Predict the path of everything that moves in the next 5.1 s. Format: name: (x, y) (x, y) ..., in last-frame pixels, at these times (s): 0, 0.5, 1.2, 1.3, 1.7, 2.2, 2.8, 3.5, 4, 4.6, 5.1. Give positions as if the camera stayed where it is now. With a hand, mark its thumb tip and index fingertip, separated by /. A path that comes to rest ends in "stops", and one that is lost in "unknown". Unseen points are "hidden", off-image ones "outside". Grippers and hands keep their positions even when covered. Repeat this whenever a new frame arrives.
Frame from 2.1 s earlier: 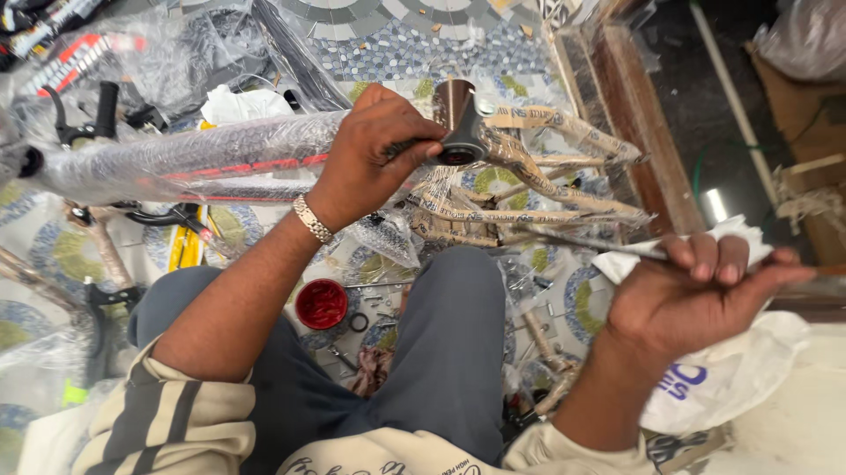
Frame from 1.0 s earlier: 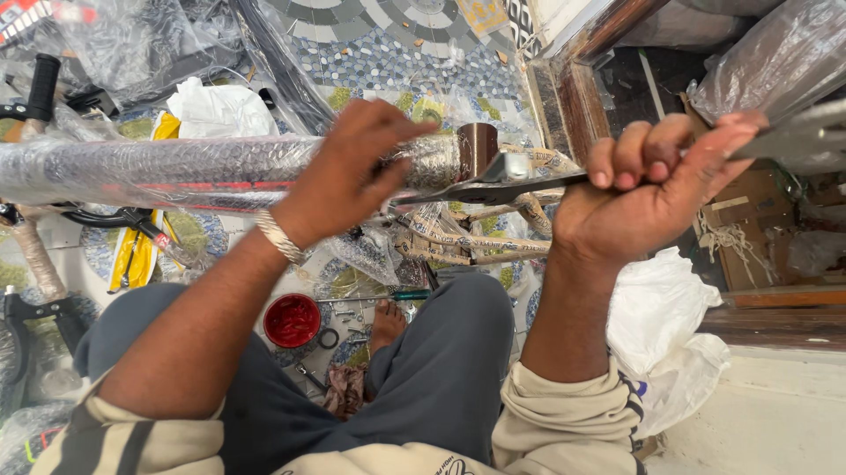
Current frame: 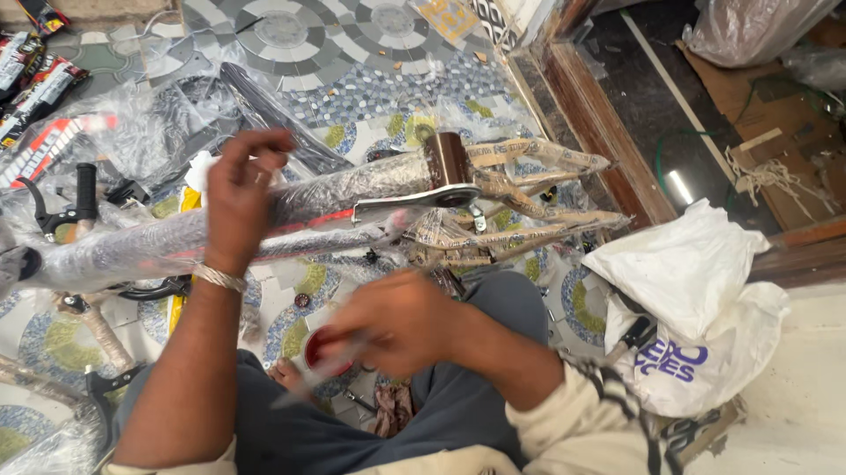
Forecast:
large double open-ended steel wrench: (337, 363) (545, 217) (509, 225) (505, 224) (496, 216) (513, 211) (554, 207) (571, 117) (320, 174) (557, 278) (603, 243)
grey metal chain guard bracket: (443, 197) (443, 197) (473, 194) (474, 192) (473, 191) (469, 192) (465, 196) (441, 207) (451, 197) (443, 208) (458, 206)
left hand: (277, 155)/(289, 136) (470, 233)/(453, 177) (464, 214)/(458, 153) (462, 213)/(458, 152) (456, 212)/(451, 151) (450, 208)/(442, 159) (460, 211)/(437, 161) (413, 257)/(382, 153) (351, 234)/(347, 201) (363, 234)/(371, 177) (410, 202)/(410, 162)
right hand: (349, 348)/(348, 331) (623, 225)/(601, 232) (554, 244)/(527, 221) (543, 241)/(514, 221) (525, 225)/(502, 224) (535, 210)/(520, 211) (599, 205)/(577, 211) (554, 112)/(584, 87) (314, 193)/(329, 158) (572, 286)/(536, 265) (694, 252)/(643, 224)

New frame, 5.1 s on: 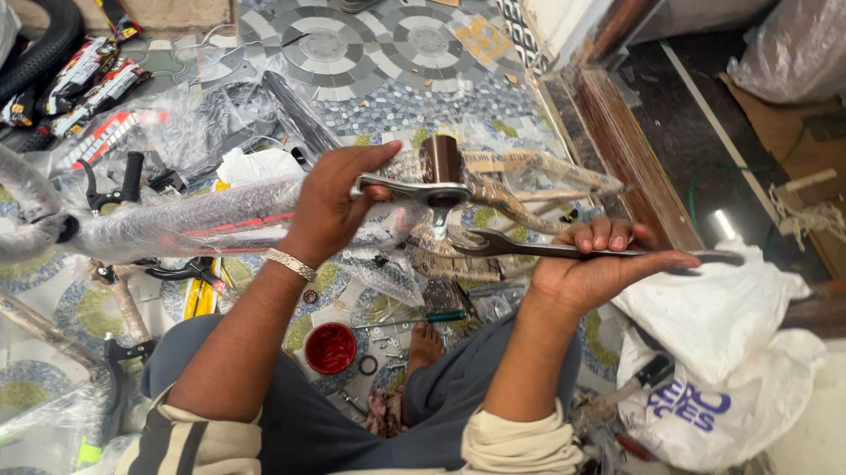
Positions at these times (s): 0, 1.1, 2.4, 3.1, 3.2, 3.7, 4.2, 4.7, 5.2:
large double open-ended steel wrench: (595, 252) (572, 111) (450, 101) (564, 137) (604, 182) (593, 257) (597, 178) (590, 155) (568, 126)
grey metal chain guard bracket: (436, 194) (407, 165) (394, 167) (432, 199) (434, 199) (439, 187) stops
left hand: (392, 188)/(395, 149) (390, 176)/(417, 128) (410, 177)/(402, 148) (429, 211)/(397, 156) (422, 206)/(400, 153) (389, 205)/(410, 156) (397, 196)/(424, 150) (392, 195)/(433, 147) (396, 193)/(431, 143)
right hand: (692, 268)/(639, 234) (570, 77)/(557, 87) (402, 85)/(405, 124) (562, 124)/(522, 157) (627, 163)/(582, 179) (646, 257)/(593, 253) (677, 150)/(622, 176) (677, 120)/(611, 155) (612, 98)/(571, 138)

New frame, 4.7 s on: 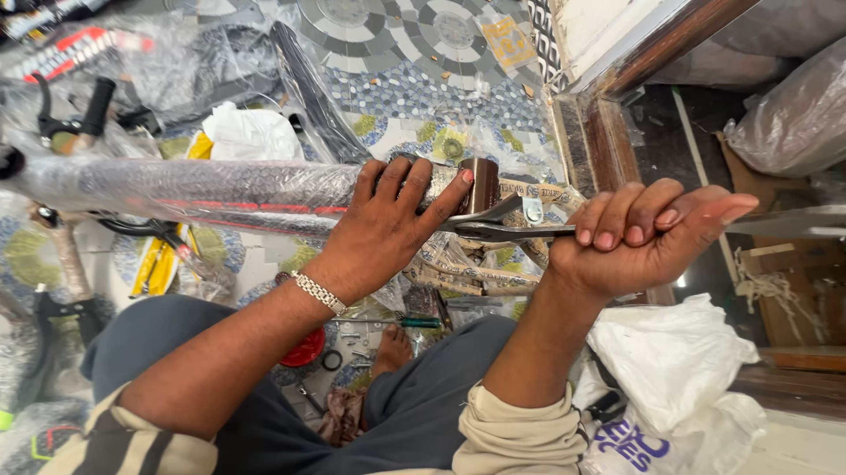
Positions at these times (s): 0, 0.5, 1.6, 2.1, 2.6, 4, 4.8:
large double open-ended steel wrench: (641, 230) (641, 205) (634, 206) (559, 334) (357, 413) (643, 296) (587, 250)
left hand: (405, 212)/(466, 174) (410, 211)/(466, 169) (402, 212)/(455, 170) (400, 214)/(454, 175) (380, 250)/(423, 183) (389, 238)/(408, 185) (396, 232)/(413, 184)
right hand: (752, 223)/(662, 235) (711, 196)/(637, 216) (631, 206)/(606, 191) (575, 347)/(538, 311) (311, 442)/(343, 391) (775, 319)/(719, 311) (676, 254)/(658, 251)

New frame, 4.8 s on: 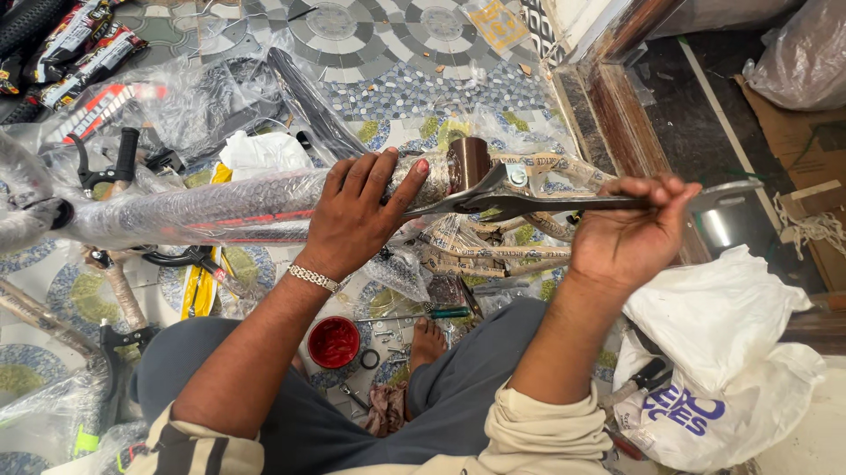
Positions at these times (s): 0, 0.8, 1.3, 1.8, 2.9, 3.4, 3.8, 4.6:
large double open-ended steel wrench: (608, 203) (600, 198) (627, 187) (644, 162) (431, 400) (400, 400) (395, 374) (424, 249)
left hand: (414, 215)/(423, 163) (402, 193)/(446, 172) (423, 217)/(452, 178) (412, 198)/(447, 173) (401, 208)/(439, 179) (431, 313)/(423, 274) (431, 311)/(448, 295) (385, 231)/(387, 166)
right hand: (702, 191)/(682, 191) (694, 184)/(656, 203) (740, 167)/(684, 193) (761, 119)/(723, 127) (409, 393)/(421, 374) (342, 450)/(381, 430) (369, 409)/(373, 407) (421, 255)/(405, 262)

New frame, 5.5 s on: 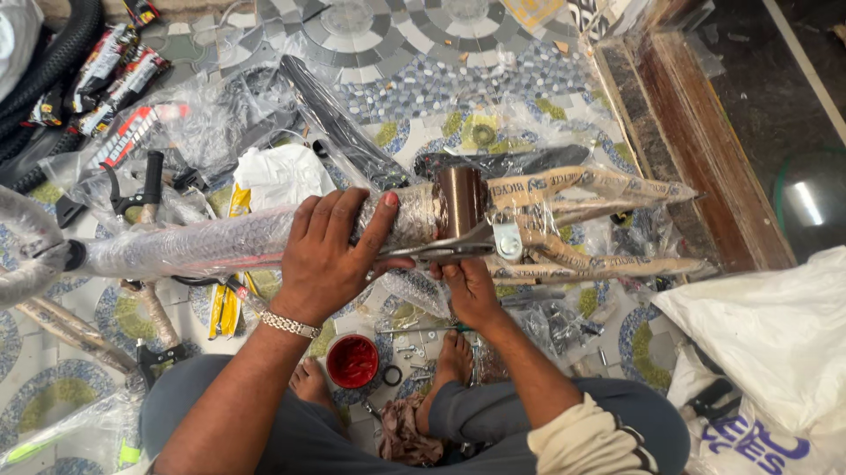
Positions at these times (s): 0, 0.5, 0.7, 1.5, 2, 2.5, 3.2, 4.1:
large double open-ended steel wrench: (449, 264) (450, 266) (454, 266) (438, 289) (440, 258) (452, 255) (454, 257) (478, 257)
left hand: (409, 263)/(394, 194) (410, 257)/(395, 193) (409, 256)/(393, 193) (408, 242)/(395, 182) stops
right hand: (446, 264)/(430, 257) (447, 266)/(433, 250) (452, 270)/(438, 260) (438, 304)/(426, 314) (434, 265)/(419, 274) (449, 260)/(433, 263) (456, 262)/(436, 259) (477, 263)/(471, 264)

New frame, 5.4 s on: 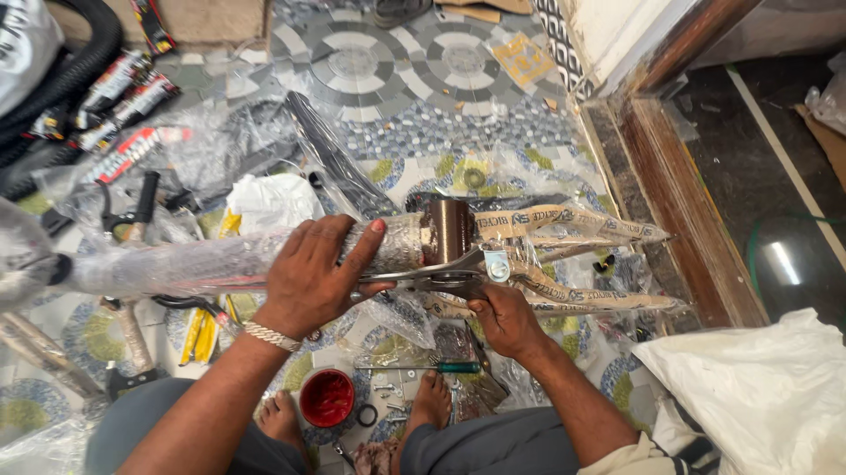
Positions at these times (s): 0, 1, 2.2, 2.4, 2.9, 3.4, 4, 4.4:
large double open-ended steel wrench: (473, 290) (468, 297) (391, 403) (390, 405) (423, 406) (577, 470) (671, 292) (643, 248)
grey metal chain guard bracket: (452, 268) (452, 268) (452, 268) (452, 268) (452, 268) (452, 268) (452, 268) (466, 258)
left hand: (387, 283)/(379, 223) (395, 283)/(370, 214) (346, 299)/(347, 238) (347, 297)/(346, 238) (364, 397)/(399, 378) (447, 423)/(428, 396) (437, 306)/(406, 222) (442, 301)/(472, 245)
right hand: (471, 302)/(473, 300) (446, 295)/(468, 309) (401, 388)/(383, 367) (401, 384)/(383, 362) (418, 461)/(406, 414) outside outside/(723, 309) (752, 193)/(659, 249)

